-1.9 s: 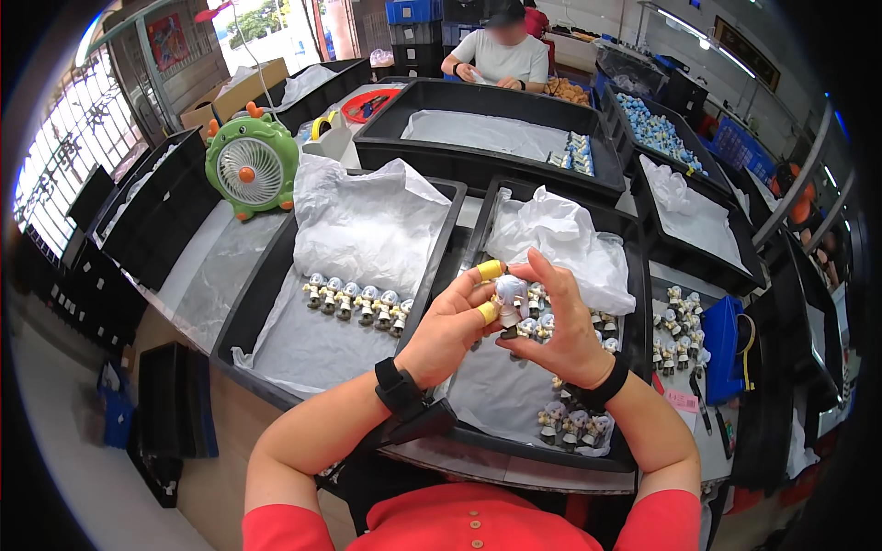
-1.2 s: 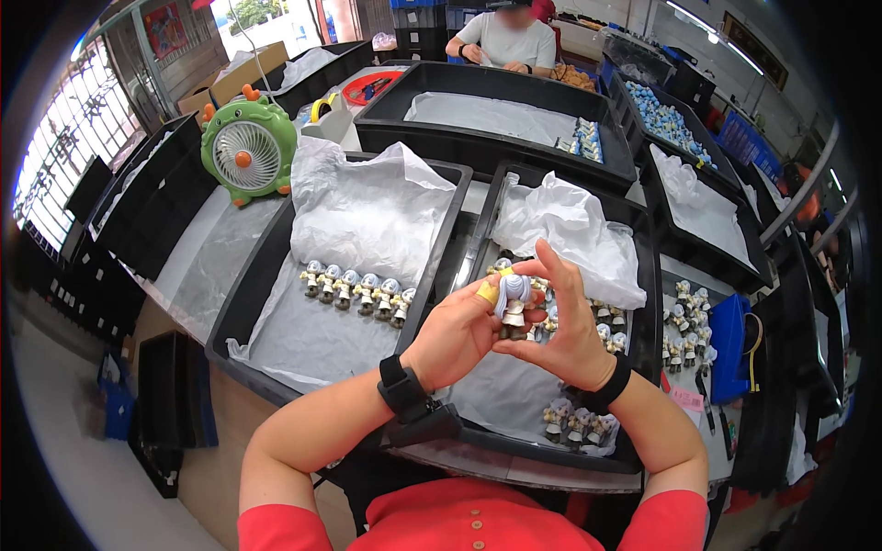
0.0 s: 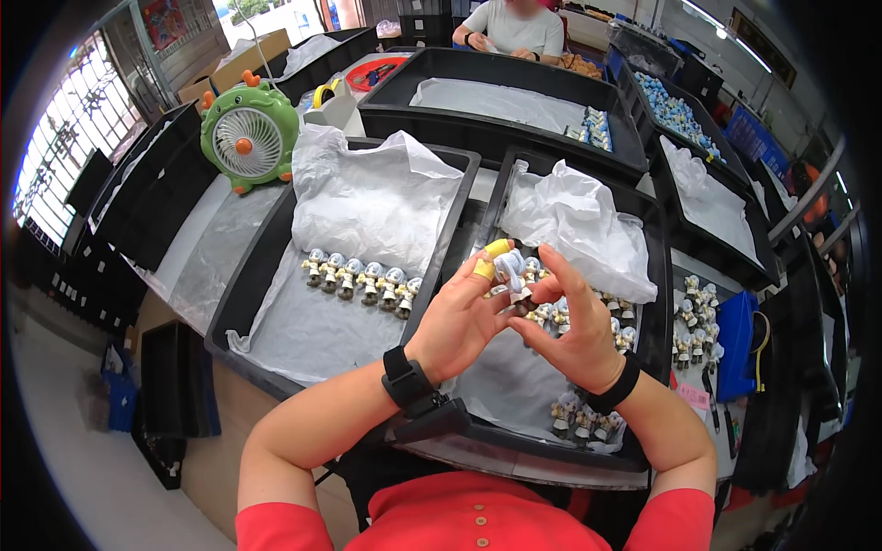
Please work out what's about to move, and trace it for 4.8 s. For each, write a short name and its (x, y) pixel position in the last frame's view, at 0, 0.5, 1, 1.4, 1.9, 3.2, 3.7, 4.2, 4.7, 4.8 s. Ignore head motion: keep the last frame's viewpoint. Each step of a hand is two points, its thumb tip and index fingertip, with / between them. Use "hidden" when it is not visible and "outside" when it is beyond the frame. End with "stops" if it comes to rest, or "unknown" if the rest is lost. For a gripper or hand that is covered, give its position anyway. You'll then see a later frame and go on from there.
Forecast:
small white-haired figurine: (515, 278) (518, 277) (521, 274) (524, 270) (527, 269) (524, 284) (533, 281) stops
left hand: (491, 264)/(511, 242) (494, 268)/(510, 241) (500, 275)/(508, 241) (498, 271)/(505, 238) (499, 273)/(503, 238) (511, 285)/(513, 245) (522, 290)/(521, 245) (527, 295)/(523, 248) (533, 311)/(525, 259) (535, 312)/(525, 261)
right hand: (517, 323)/(546, 244) (525, 316)/(538, 252) (531, 310)/(540, 248) (537, 306)/(544, 241) (545, 298)/(541, 241) (527, 328)/(527, 244) (521, 324)/(537, 247) (519, 324)/(543, 240) (517, 322)/(533, 252) (515, 321)/(533, 251)

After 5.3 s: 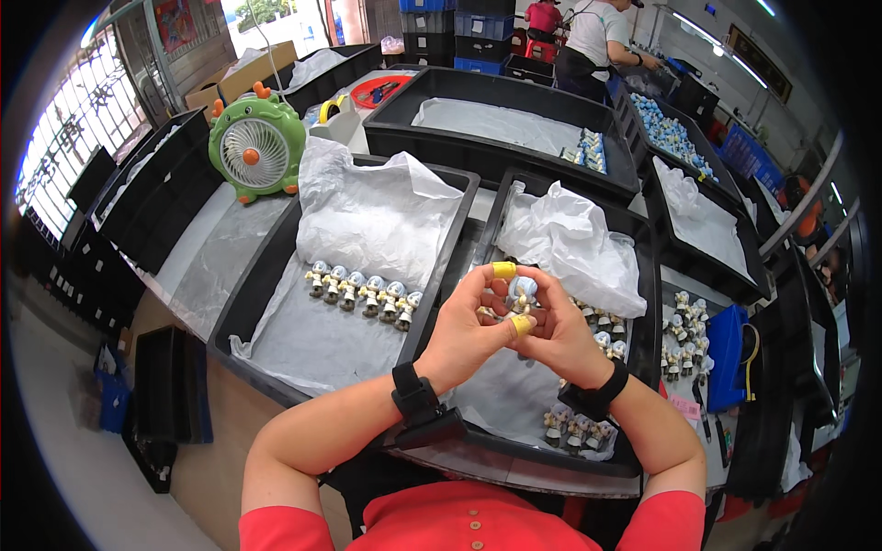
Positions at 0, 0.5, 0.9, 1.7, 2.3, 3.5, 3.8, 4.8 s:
small white-haired figurine: (521, 298) (520, 290) (522, 295) (500, 299) (506, 313) (512, 306) (513, 313) (517, 315)
red pen-shaped tool: (663, 391) (663, 391) (663, 391) (663, 391) (663, 391) (627, 241) (619, 272) (618, 268)
left hand: (527, 320)/(515, 276) (525, 313)/(510, 271) (523, 319)/(510, 274) (494, 306)/(507, 273) (498, 326)/(518, 289) (525, 327)/(520, 284) (528, 336)/(523, 295) (531, 337)/(524, 294)
right hand: (508, 339)/(518, 270) (506, 333)/(530, 260) (507, 333)/(527, 264) (658, 327)/(660, 318) (662, 398)/(663, 399) (575, 266)/(576, 254) (559, 287)/(567, 279) (566, 283)/(570, 277)

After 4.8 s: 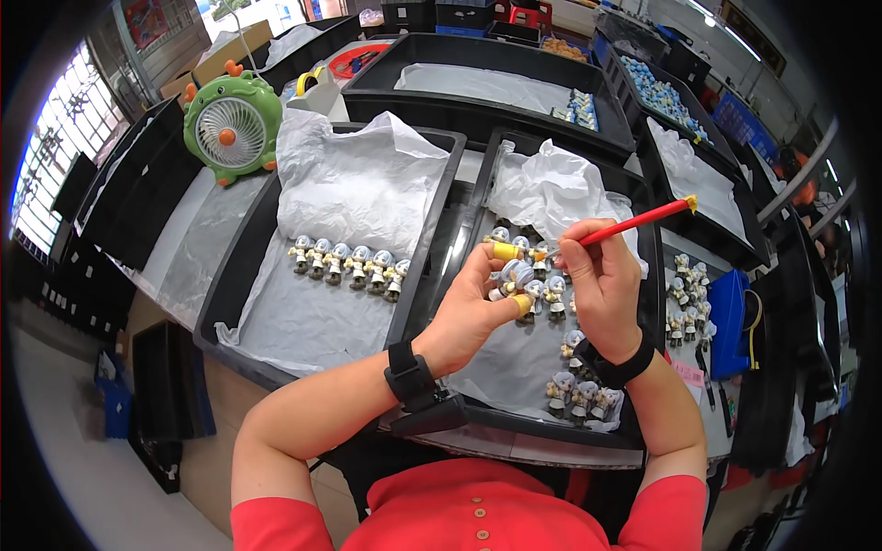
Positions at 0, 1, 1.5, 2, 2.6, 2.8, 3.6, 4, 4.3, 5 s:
small white-haired figurine: (514, 280) (524, 281) (514, 275) (525, 292) (519, 285) (517, 283) (517, 296) stops
red pen-shaped tool: (623, 226) (727, 238) (665, 355) hidden hidden hidden hidden hidden hidden hidden
small red sandpaper piece: hidden hidden hidden hidden (595, 270) (548, 266) (525, 289) stops
left hand: (530, 303)/(521, 257) (532, 301)/(529, 257) (517, 296)/(522, 253) (529, 313)/(540, 278) (530, 305)/(539, 267) (525, 301)/(526, 267) (522, 313)/(521, 287) stops
right hand: (566, 243)/(571, 237) (705, 265)/(709, 233) (653, 367)/(654, 362) (656, 357)/(663, 350) (594, 286)/(589, 262) (545, 274)/(541, 257) (538, 291)/(536, 284) (541, 290)/(539, 281) stops

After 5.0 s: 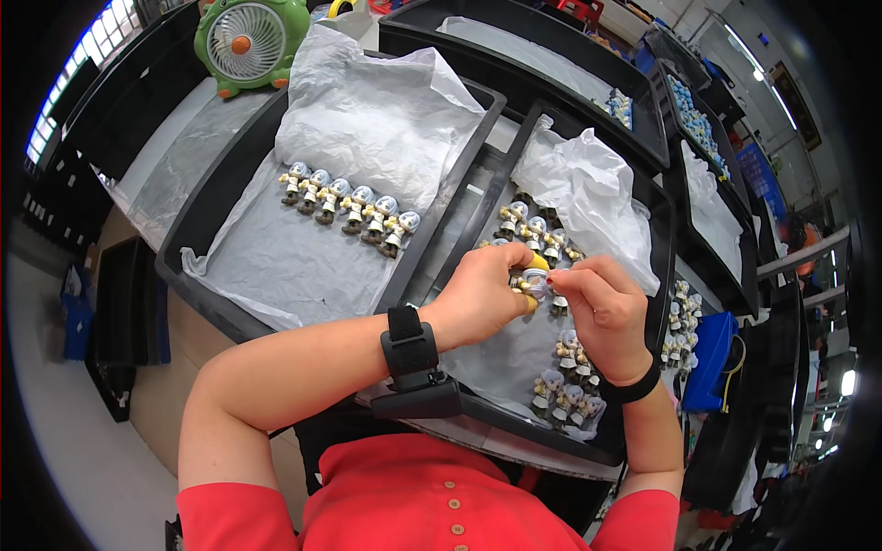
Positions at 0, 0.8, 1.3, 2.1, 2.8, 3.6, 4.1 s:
small white-haired figurine: (532, 284) (537, 279) (528, 280) (541, 268) (543, 269) (543, 280) (546, 284)
small red sandpaper piece: (550, 280) (571, 263) (546, 275) (654, 241) (628, 291) (565, 283) (572, 282)
left hand: (536, 302)/(534, 274) (542, 301)/(544, 272) (536, 302)/(539, 275) (549, 290)/(558, 255) (554, 296)/(555, 263) (550, 304)/(546, 268) (552, 307)/(551, 267)
right hand: (565, 286)/(563, 279) (578, 269)/(581, 260) (555, 286)/(557, 278) (663, 244)/(656, 240) (637, 299)/(643, 287) (574, 292)/(578, 282) (579, 290)/(580, 283)

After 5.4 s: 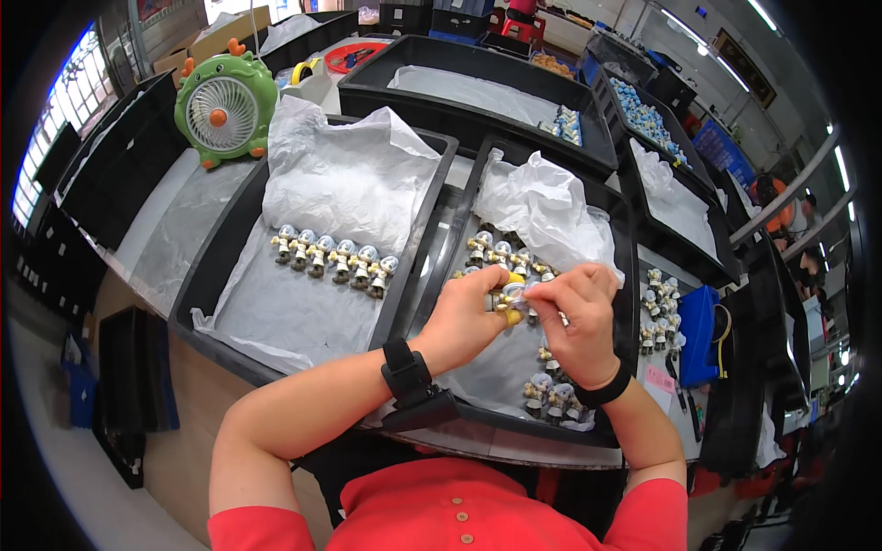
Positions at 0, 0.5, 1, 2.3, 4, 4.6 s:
small white-haired figurine: (511, 298) (514, 289) (499, 277) (522, 279) (275, 236) (273, 235)
small red sandpaper piece: (525, 295) (655, 274) hidden hidden hidden hidden
left hand: (519, 315)/(510, 285) (525, 292)/(523, 265) (484, 247)/(514, 242) (492, 251)/(524, 257) (267, 233)/(266, 226) (271, 234)/(266, 222)
right hand: (538, 299)/(539, 294) (662, 284)/(662, 279) (591, 300)/(606, 254) (492, 314)/(532, 218) (516, 291)/(527, 223) (507, 295)/(503, 247)

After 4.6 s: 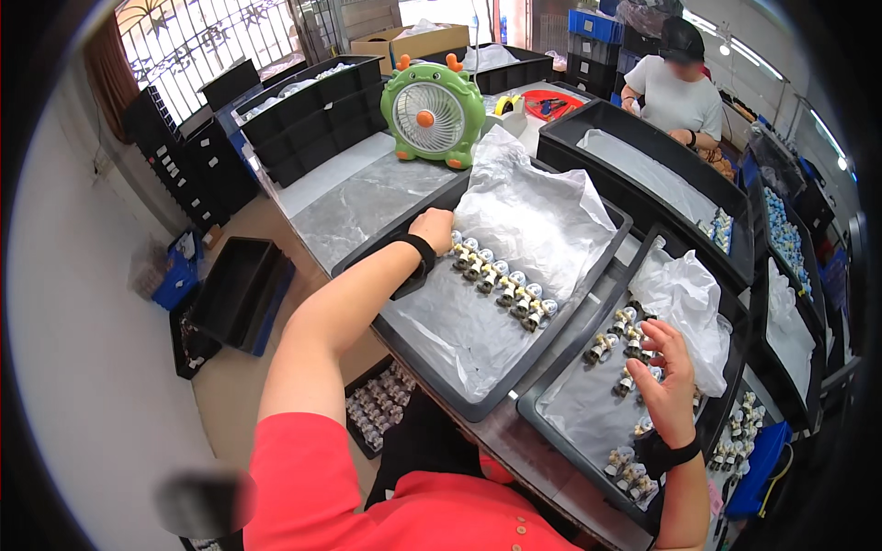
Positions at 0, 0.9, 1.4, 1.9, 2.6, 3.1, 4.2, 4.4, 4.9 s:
white tissue paper sheet: (533, 215) (533, 215) (546, 227) (541, 224) (440, 308) (449, 325) (473, 332) (475, 321) (468, 311)
left hand: (448, 240)/(446, 227) (469, 302)/(491, 277) (535, 199)/(547, 188) (520, 202)/(529, 192) (379, 352)/(378, 349) (469, 283)/(493, 247) (414, 306)/(443, 278) (402, 315)/(441, 279) (394, 324)/(438, 300)
right hand: (634, 366)/(646, 325) (628, 367)/(633, 336) (628, 375)/(633, 343) (625, 381)/(629, 348) (552, 384)/(561, 319) (487, 339)/(504, 308) (501, 343)/(513, 315) (496, 394)/(508, 347) (489, 396)/(498, 389)

